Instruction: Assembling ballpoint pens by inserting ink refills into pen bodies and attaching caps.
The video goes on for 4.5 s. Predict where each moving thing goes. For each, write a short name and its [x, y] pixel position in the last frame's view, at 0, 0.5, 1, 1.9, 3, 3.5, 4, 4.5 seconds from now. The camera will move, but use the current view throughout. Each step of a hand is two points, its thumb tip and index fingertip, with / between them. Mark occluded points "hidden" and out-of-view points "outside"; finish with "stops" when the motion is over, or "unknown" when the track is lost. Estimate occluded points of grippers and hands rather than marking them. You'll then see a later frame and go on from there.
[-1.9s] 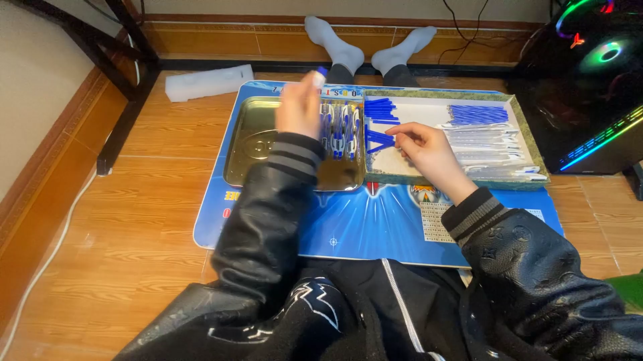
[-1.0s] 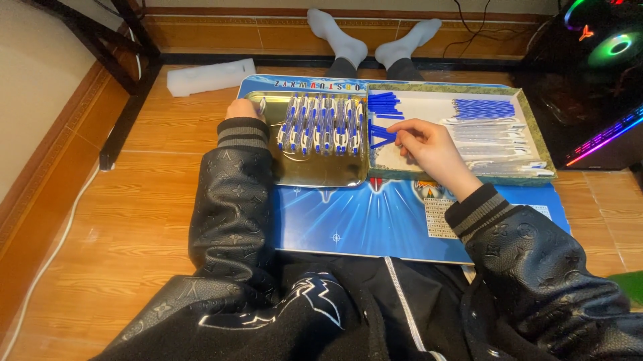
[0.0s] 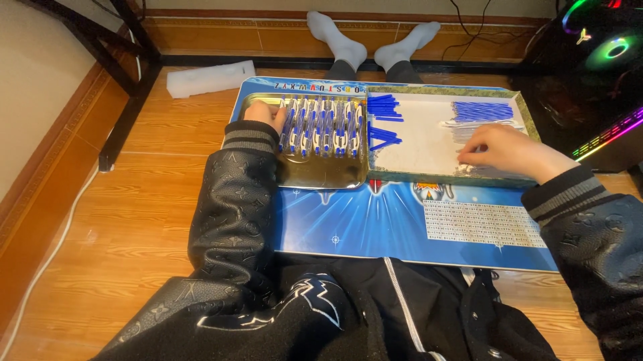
clear pen body with white clip: hidden [489, 165] [478, 164] [411, 101] [333, 85] [349, 103] [366, 125] [360, 121]
left hand: [283, 111]/[281, 116] [280, 108]/[279, 112] [279, 98]/[277, 98] [383, 121]/[387, 107] [340, 82]/[337, 73] [362, 105]/[357, 93] [374, 124]/[378, 118] [377, 120]/[379, 113]
right hand: [463, 161]/[469, 158] [474, 174]/[472, 163] [489, 172]/[480, 164] [436, 92]/[433, 82] [379, 173]/[377, 164] [378, 171]/[379, 170] [389, 120]/[386, 111] [386, 117]/[383, 109]

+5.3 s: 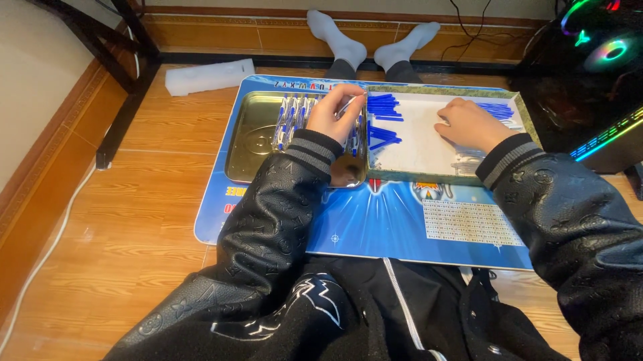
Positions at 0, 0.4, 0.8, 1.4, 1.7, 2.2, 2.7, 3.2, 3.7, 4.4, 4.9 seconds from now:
clear pen body with white clip: [347, 105] [345, 105] [345, 107] [350, 110] [351, 111] [356, 119] [367, 123] [359, 110] [357, 112] [348, 106] [351, 109]
thin blue ink refill: hidden hidden hidden hidden [458, 106] [382, 113] [385, 120] hidden hidden hidden hidden
blue pen cap: hidden hidden hidden hidden hidden hidden hidden hidden [383, 107] [386, 95] [389, 97]
left hand: [361, 99]/[365, 91] [356, 97]/[362, 89] [359, 97]/[364, 90] [365, 105]/[369, 98] [367, 105]/[370, 100] [372, 116]/[375, 111] [380, 129]/[381, 120] [372, 107]/[376, 104] [369, 108]/[372, 104] [359, 102]/[362, 95] [367, 104]/[370, 97]
right hand: [436, 127]/[439, 115] [457, 120]/[457, 120] [468, 117]/[469, 119] [473, 115]/[473, 118] [463, 109]/[466, 107] [394, 118]/[391, 114] [374, 83]/[370, 97] [368, 109]/[361, 100] [391, 118]/[392, 113] [388, 103]/[376, 86] [377, 105]/[372, 96]

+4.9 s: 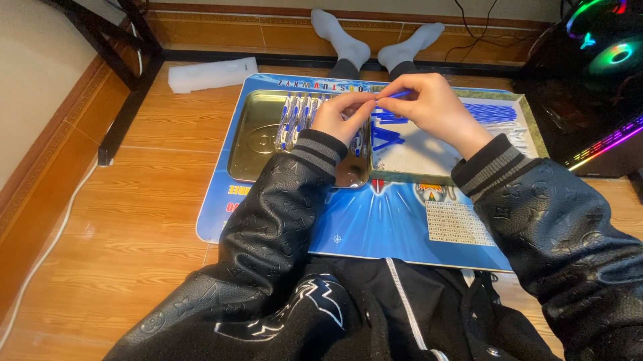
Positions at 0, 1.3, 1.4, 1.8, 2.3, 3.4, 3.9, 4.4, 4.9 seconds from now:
clear pen body with white clip: [357, 107] [362, 112] [363, 113] [358, 100] [256, 66] [279, 110] [278, 110] [278, 108] [271, 117]
blue pen cap: [396, 95] [379, 103] [379, 105] [372, 91] [258, 48] hidden hidden hidden hidden
clear pen body with white clip: hidden hidden hidden hidden hidden hidden hidden [480, 138] [468, 113]
left hand: [373, 102]/[376, 95] [378, 109]/[375, 104] [377, 111]/[376, 106] [372, 98]/[369, 89] [264, 62]/[265, 64] [273, 121]/[267, 121] [273, 121]/[271, 124] [277, 122]/[274, 124] [336, 101]/[335, 100]
right hand: [384, 104]/[379, 94] [387, 104]/[382, 97] [388, 108]/[380, 103] [389, 129]/[384, 85] [398, 136]/[387, 116] [412, 132]/[400, 126] [468, 150]/[468, 144] [483, 144]/[479, 142] [466, 127]/[465, 118]

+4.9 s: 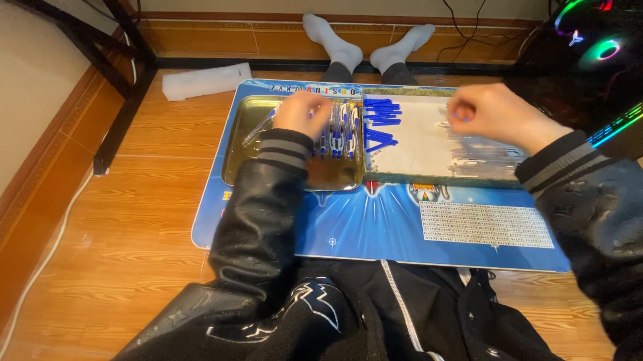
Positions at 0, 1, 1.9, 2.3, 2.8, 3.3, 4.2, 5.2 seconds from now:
clear pen body with white clip: [457, 113] [332, 86] [366, 124] stops
left hand: [328, 106]/[327, 104] [341, 84]/[339, 77] [379, 123]/[379, 117] [377, 120]/[378, 116] [377, 117]/[379, 113] [376, 119]/[378, 111] [375, 123]/[374, 117] [376, 122]/[376, 116]
right hand: [456, 127]/[455, 119] [378, 172]/[378, 162] [389, 120]/[388, 116] [389, 113]/[388, 110] [385, 121]/[386, 113] [395, 138]/[393, 130] [393, 124]/[392, 117] [408, 122]/[407, 118]

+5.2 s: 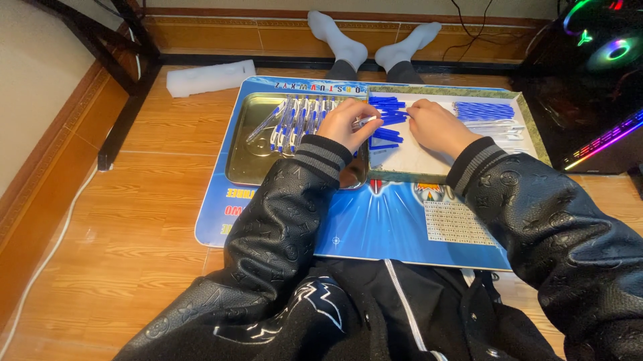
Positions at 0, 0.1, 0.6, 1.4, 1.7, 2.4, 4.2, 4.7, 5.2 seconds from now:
clear pen body with white clip: [366, 120] [366, 121] [365, 121] [365, 122] [364, 122] [363, 119] [344, 98] [346, 99] [355, 105]
left hand: [379, 121]/[379, 115] [379, 121]/[379, 115] [378, 122]/[377, 116] [378, 123]/[377, 117] [377, 122]/[377, 116] [376, 118]/[377, 111] [359, 95]/[353, 89] [360, 96]/[356, 90] [369, 105]/[365, 96]
right hand: [411, 121]/[410, 117] [412, 120]/[412, 119] [411, 120]/[408, 114] [415, 120]/[418, 119] [413, 120]/[417, 115] [384, 159]/[385, 156] unknown

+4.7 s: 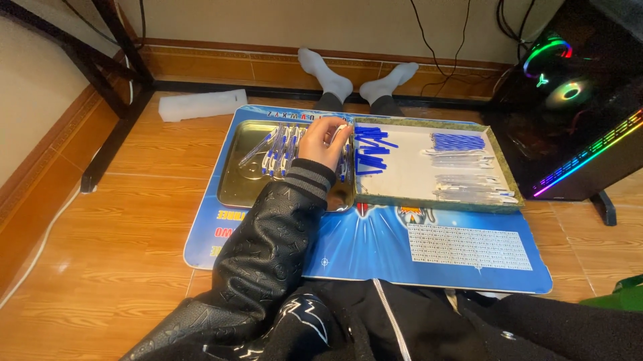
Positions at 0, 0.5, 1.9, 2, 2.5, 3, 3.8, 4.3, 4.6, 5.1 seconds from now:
clear pen body with white clip: [338, 131] [346, 137] [346, 149] [344, 149] [348, 149] [348, 147] [352, 152] [359, 155] [356, 150] [343, 137]
thin blue ink refill: hidden hidden hidden hidden [461, 143] [433, 142] [401, 150] [378, 152] hidden hidden
left hand: [350, 129]/[347, 124] [358, 137]/[354, 130] [358, 149]/[354, 146] [358, 150]/[354, 146] [361, 150]/[356, 147] [361, 147]/[362, 140] [367, 152]/[367, 147] [370, 158]/[368, 152] [366, 152]/[364, 145] [354, 134]/[356, 114]

